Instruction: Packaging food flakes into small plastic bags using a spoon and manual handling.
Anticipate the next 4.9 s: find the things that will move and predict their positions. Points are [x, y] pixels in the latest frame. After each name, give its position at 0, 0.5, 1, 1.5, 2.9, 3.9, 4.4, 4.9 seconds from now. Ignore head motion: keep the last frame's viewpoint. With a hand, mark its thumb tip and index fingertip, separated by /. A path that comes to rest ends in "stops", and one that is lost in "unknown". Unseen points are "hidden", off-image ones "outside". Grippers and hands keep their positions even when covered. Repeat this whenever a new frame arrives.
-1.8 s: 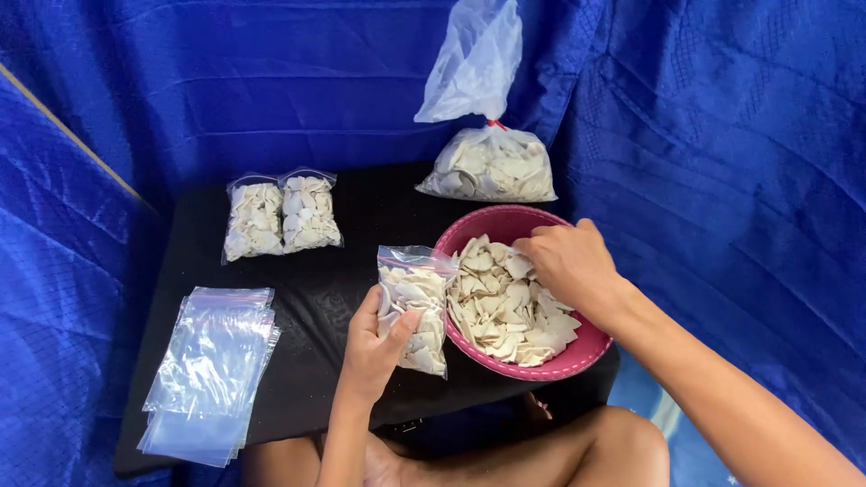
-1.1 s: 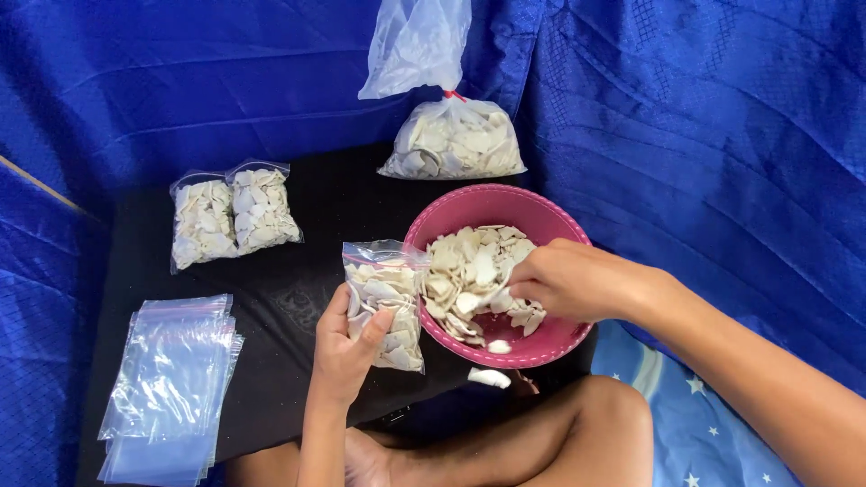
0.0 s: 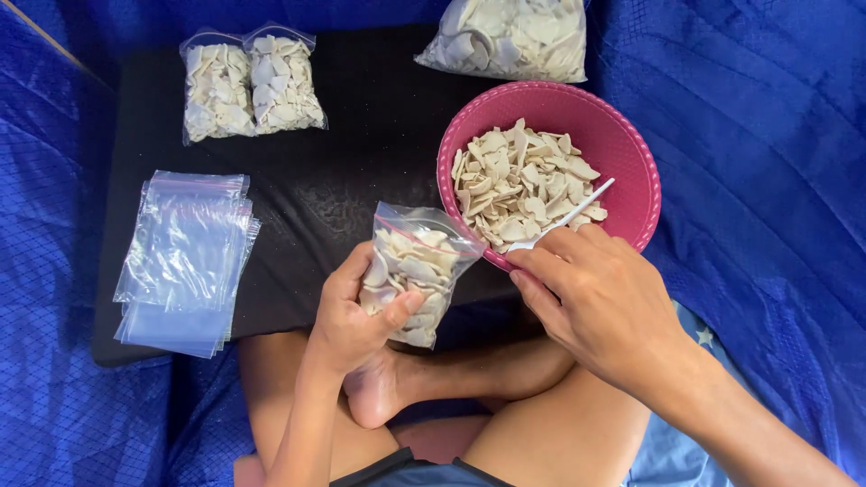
white plastic spoon: [555, 226] [555, 226] [555, 226] [555, 226] [555, 226] [555, 226] [528, 246] [535, 205]
small zip bag filled with flakes: [413, 276] [411, 281] [406, 334] [391, 350] [392, 322] [407, 307] [452, 218] [398, 200]
left hand: [415, 303]/[405, 255] [415, 311]/[404, 259] [404, 367]/[396, 312] [393, 376]/[382, 331] [401, 355]/[387, 297] [416, 340]/[404, 283] [454, 234]/[444, 198] [389, 210]/[384, 177]
right hand: [522, 280]/[516, 260] [477, 348]/[465, 326] [470, 380]/[461, 367] [412, 301]/[407, 295] [438, 296]/[435, 290] [461, 301]/[458, 290] [549, 243]/[540, 234] [561, 214]/[568, 207]

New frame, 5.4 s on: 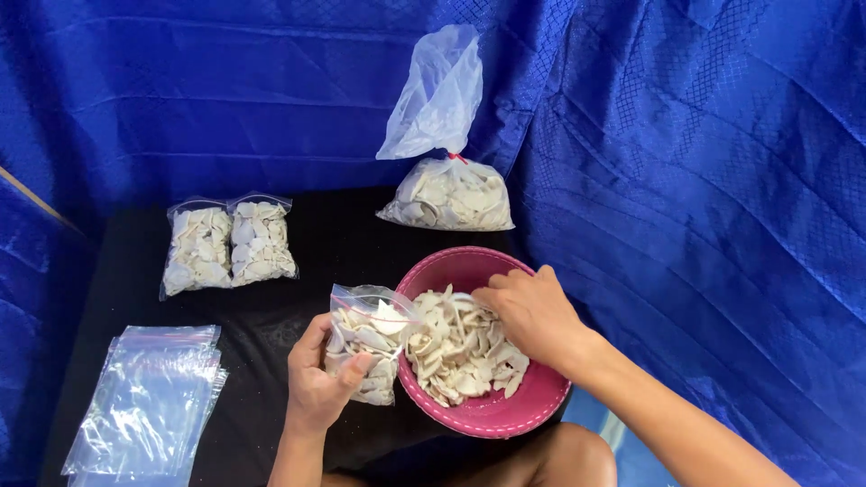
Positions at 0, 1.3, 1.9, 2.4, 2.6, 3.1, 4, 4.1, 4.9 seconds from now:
white plastic spoon: [476, 300] hidden [514, 308] [486, 329] [550, 310] [522, 337] [523, 302] [532, 323] [477, 292]
left hand: [370, 360]/[356, 321] [374, 355]/[370, 321] [369, 356]/[366, 322] [367, 357]/[364, 325] [368, 361]/[364, 325] [367, 360]/[363, 327] [365, 359]/[364, 328] [364, 360]/[363, 328] [367, 343]/[366, 330]
right hand: [504, 309]/[484, 302] [515, 369]/[519, 374] [548, 313]/[545, 322] [510, 332]/[505, 330] [577, 310]/[580, 317] [546, 342]/[550, 347] [543, 299]/[549, 306] [548, 314]/[556, 323] [492, 288]/[504, 304]

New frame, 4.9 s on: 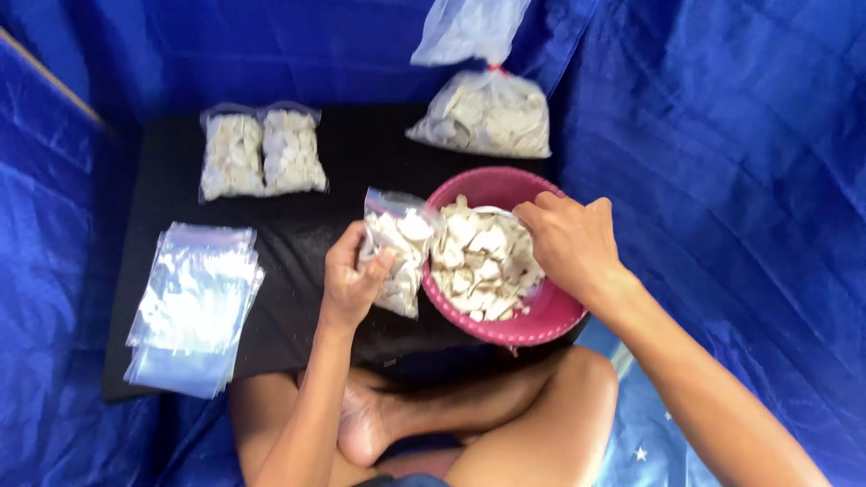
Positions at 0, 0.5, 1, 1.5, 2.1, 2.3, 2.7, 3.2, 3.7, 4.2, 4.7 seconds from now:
white plastic spoon: [509, 215] [511, 215] [504, 227] [511, 213] [502, 222] [501, 228] [502, 233] [502, 233] [498, 235] [515, 208] [516, 216]
right hand: [525, 212]/[535, 229] [535, 215]/[532, 223] [525, 226]/[522, 229] [531, 214]/[532, 214] [525, 223]/[523, 226] [523, 226]/[519, 229] [522, 231]/[517, 232] [522, 232]/[516, 231] [519, 235]/[514, 232] [538, 207]/[535, 213] [538, 220]/[528, 218]

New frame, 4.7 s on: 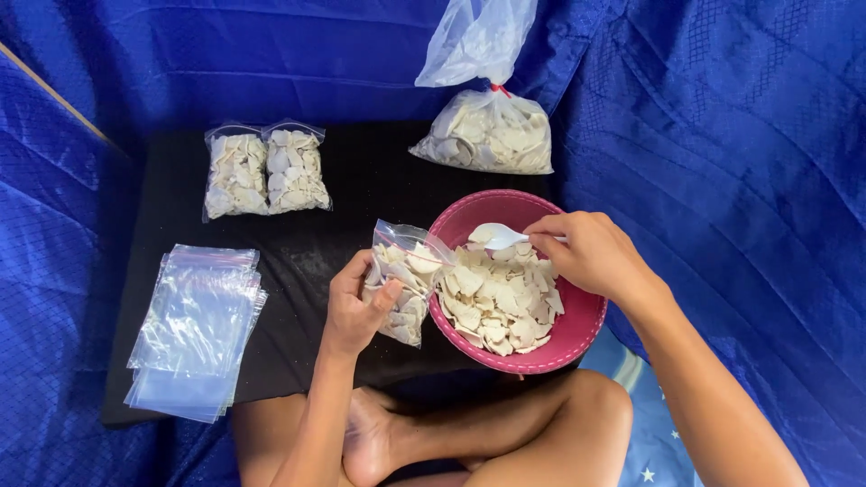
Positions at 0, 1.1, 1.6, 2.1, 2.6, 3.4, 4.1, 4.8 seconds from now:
white plastic spoon: [518, 238] [496, 262] stops
small zip bag filled with flakes: [405, 281] [391, 284] [359, 265] [359, 268] [364, 248] [364, 163] [364, 174] [353, 168]
left hand: [405, 283]/[401, 271] [395, 294]/[388, 273] [364, 273]/[350, 228] [354, 273]/[341, 258] [374, 263]/[360, 215] [306, 165]/[298, 142] [317, 173]/[308, 144] [319, 170]/[306, 144]
right hand: [540, 242]/[531, 239] [489, 239]/[486, 226] [392, 254]/[379, 253] [388, 266]/[393, 257] [382, 221]/[379, 218] [356, 166]/[386, 136] [360, 201]/[378, 143] [367, 210]/[356, 156]

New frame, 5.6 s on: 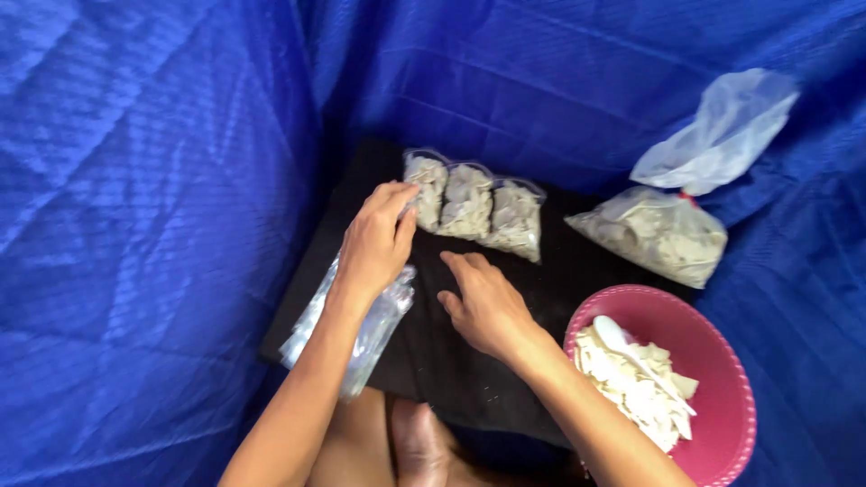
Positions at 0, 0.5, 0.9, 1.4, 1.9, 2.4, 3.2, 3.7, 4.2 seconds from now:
empty clear zip bag: [368, 318] [368, 318] [353, 308] [360, 312] [435, 364] [433, 333] [433, 325] [425, 386] [436, 338]
left hand: [414, 214]/[419, 191] [373, 275]/[361, 256] [367, 276]/[359, 256] [350, 281]/[327, 218] [435, 336]/[436, 340] [401, 312]/[397, 302] [410, 334]/[408, 303] [410, 361]/[416, 357] [388, 312]/[392, 296]
right hand: [444, 296]/[447, 257] [394, 293]/[409, 269] [391, 296]/[406, 271] [417, 283]/[415, 265] [446, 341]/[448, 310] [482, 325]/[484, 322] [461, 335]/[472, 335] [448, 356]/[430, 343] [456, 340]/[452, 331]

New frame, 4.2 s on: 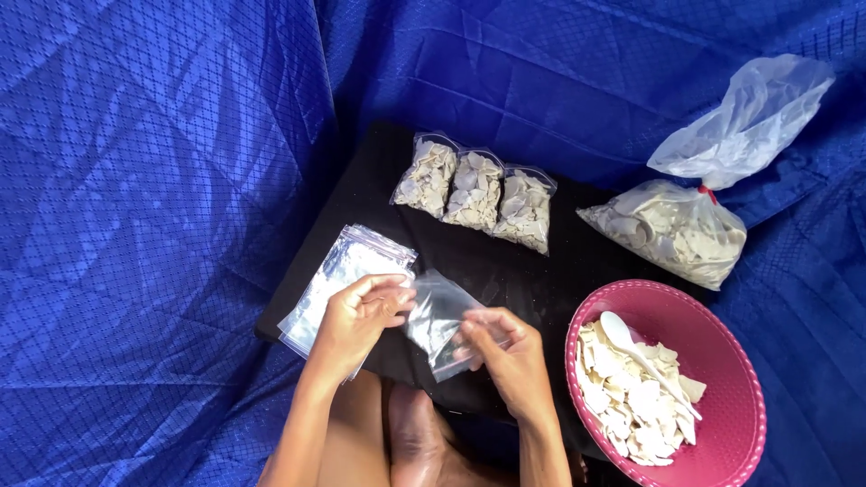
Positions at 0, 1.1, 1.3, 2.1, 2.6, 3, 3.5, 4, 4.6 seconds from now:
empty clear zip bag: [445, 322] [455, 308] [457, 308] [453, 330] [467, 298] [465, 302] [462, 345] [461, 347] [455, 359]
stack of clear zip bags: [345, 291] [329, 292] [322, 287] [317, 293] stops
left hand: [400, 297]/[406, 283] [378, 308]/[334, 249] [368, 296]/[323, 241] [437, 291]/[441, 291] [436, 273]/[436, 259] [425, 271]/[433, 255] [486, 314]/[485, 313] [486, 321]/[488, 317] [481, 316]/[479, 317]
right hand: [468, 329]/[464, 320] [474, 330]/[471, 317] [475, 332]/[473, 319] [480, 338]/[485, 306] [508, 308]/[507, 295] [499, 314]/[508, 297] [510, 317]/[498, 310] [501, 320]/[496, 312] [491, 327]/[493, 321]

